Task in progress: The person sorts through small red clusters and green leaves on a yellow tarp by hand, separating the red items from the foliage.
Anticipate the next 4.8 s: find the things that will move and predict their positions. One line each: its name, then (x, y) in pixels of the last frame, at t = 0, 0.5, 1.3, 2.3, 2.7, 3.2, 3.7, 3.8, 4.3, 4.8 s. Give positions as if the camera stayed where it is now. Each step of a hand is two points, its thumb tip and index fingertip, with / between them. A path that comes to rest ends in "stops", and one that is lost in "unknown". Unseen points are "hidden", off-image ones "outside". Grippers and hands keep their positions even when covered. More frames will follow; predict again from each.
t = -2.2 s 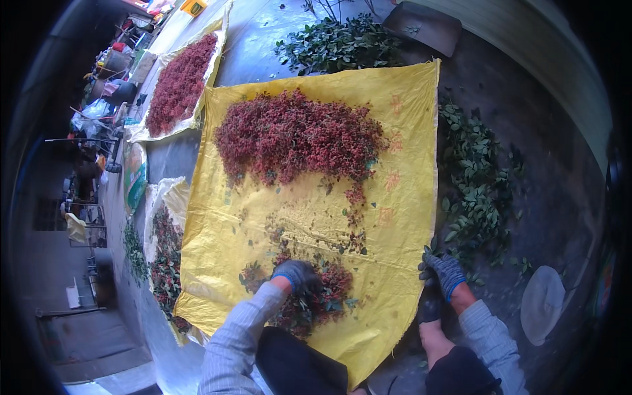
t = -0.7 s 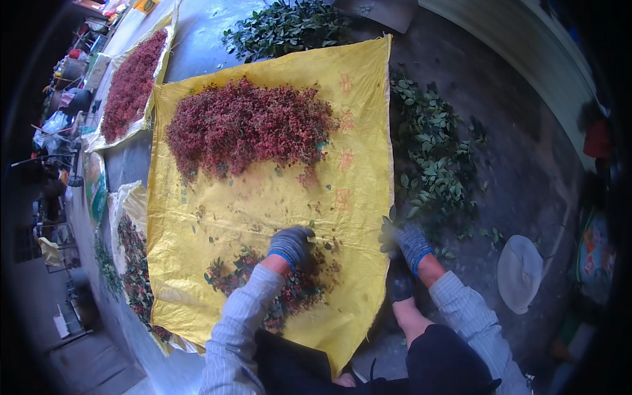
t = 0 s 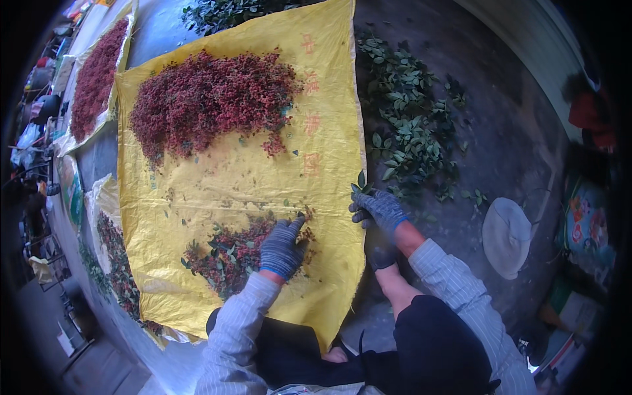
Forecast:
handful of red berry clusters: hidden hidden hidden (277, 250) (281, 250) (316, 240) (299, 255) (292, 265) (293, 277) (289, 278)
left hand: (306, 240)/(302, 218) (301, 230)/(300, 227) (292, 236)/(287, 225) (218, 277)/(213, 268) (224, 280)/(219, 271) (256, 283)/(253, 274) (282, 281)/(275, 268) (280, 280)/(272, 266) (281, 277)/(277, 272) (282, 272)/(282, 271)
right hand: (355, 193)/(353, 197) (352, 192)/(351, 198) (381, 164)/(372, 173) (293, 268)/(283, 229) (291, 256)/(294, 242) (320, 232)/(314, 228) (301, 251)/(302, 247) (300, 254)/(302, 250) (296, 269)/(297, 260) (292, 269)/(292, 260)

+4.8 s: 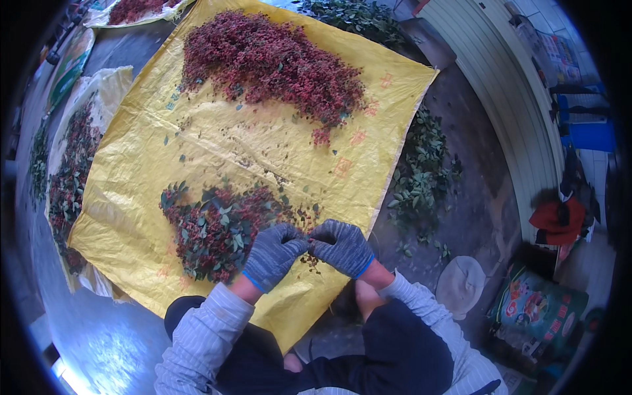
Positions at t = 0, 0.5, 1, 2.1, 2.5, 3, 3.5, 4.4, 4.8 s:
handful of red berry clusters: (309, 251) (320, 217) (355, 145) hidden hidden hidden hidden hidden hidden
red berry cluster: hidden hidden hidden hidden hidden hidden (288, 240) (336, 210) (355, 194)
red berry cluster with a leaf: hidden hidden hidden hidden hidden hidden hidden (323, 213) (340, 203)
left hand: (305, 243)/(302, 243) (310, 256)/(306, 257) (291, 304)/(292, 299) (293, 306)/(295, 301) (289, 310)/(289, 308) (293, 301)/(294, 297) (295, 297)/(296, 294) (289, 273)/(289, 268) (295, 283)/(295, 281)
right hand: (311, 245)/(312, 238) (328, 221)/(330, 217) (374, 165)/(370, 162) (315, 201)/(314, 196) (287, 244)/(283, 219) (307, 244)/(309, 238) (299, 240)/(298, 226) (350, 209)/(350, 204) (364, 199)/(370, 184)

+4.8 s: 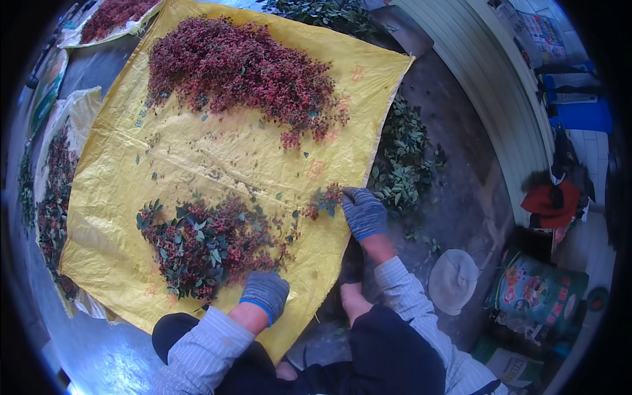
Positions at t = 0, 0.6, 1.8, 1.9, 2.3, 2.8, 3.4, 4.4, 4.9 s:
red berry cluster: (328, 198) (324, 201) (313, 227) (314, 228) (313, 232) (314, 224) (313, 225) (313, 185) (313, 185)
red berry cluster with a leaf: (311, 210) hidden (288, 197) (288, 197) (288, 197) (288, 197) (288, 197) (304, 201) (299, 214)
left hand: (275, 296)/(276, 293) (281, 287)/(278, 284) (305, 250)/(305, 243) (304, 252)/(307, 244) (304, 259)/(308, 250) (303, 250)/(306, 244) (301, 261)/(308, 256) (285, 243)/(284, 234) (294, 227)/(291, 224)
right hand: (338, 202)/(344, 186) (337, 206)/(337, 194) (319, 234)/(319, 243) (318, 238)/(318, 244) (320, 240)/(317, 243) (318, 234)/(319, 237) (319, 225)/(320, 231) (313, 199)/(306, 201) (310, 216)/(303, 212)

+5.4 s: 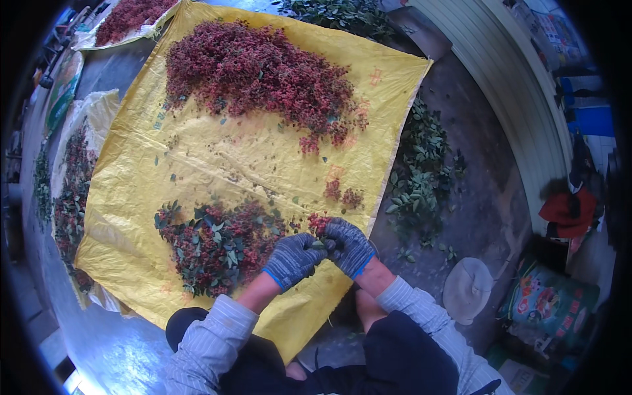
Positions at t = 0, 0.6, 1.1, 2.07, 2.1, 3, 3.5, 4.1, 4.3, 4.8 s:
red berry cluster: (333, 189) (333, 189) (333, 189) (333, 189) (333, 189) (333, 189) (333, 189) (331, 165) (321, 145) hidden
red berry cluster with a leaf: (318, 224) (352, 188) (347, 186) (366, 198) (368, 199) (350, 232) hidden hidden hidden hidden
left hand: (326, 253)/(321, 257) (334, 274)/(329, 277) (332, 272)/(328, 275) (373, 275)/(369, 255) (380, 283)/(379, 261) (344, 235)/(340, 232) (320, 204)/(318, 201) (336, 166)/(328, 161) (319, 156)/(311, 148) (251, 285)/(247, 277)
right hand: (326, 223)/(323, 218) (352, 210)/(350, 207) (350, 190)/(344, 185) (387, 197)/(381, 194) (389, 198)/(381, 195) (367, 229)/(360, 225) (416, 232)/(408, 231) (394, 266)/(388, 262) (397, 284)/(391, 279) (457, 321)/(461, 316)

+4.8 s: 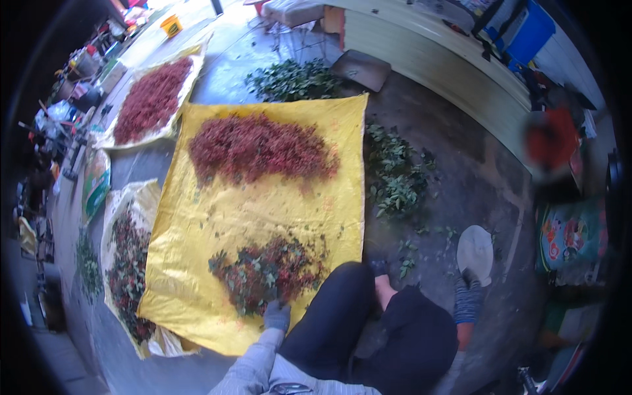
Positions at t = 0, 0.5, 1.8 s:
left hand: (287, 303)/(282, 299) (273, 290)/(268, 287) (254, 293)/(249, 287)
right hand: (458, 278)/(461, 273) (416, 302)/(417, 268) (334, 257)/(346, 241)

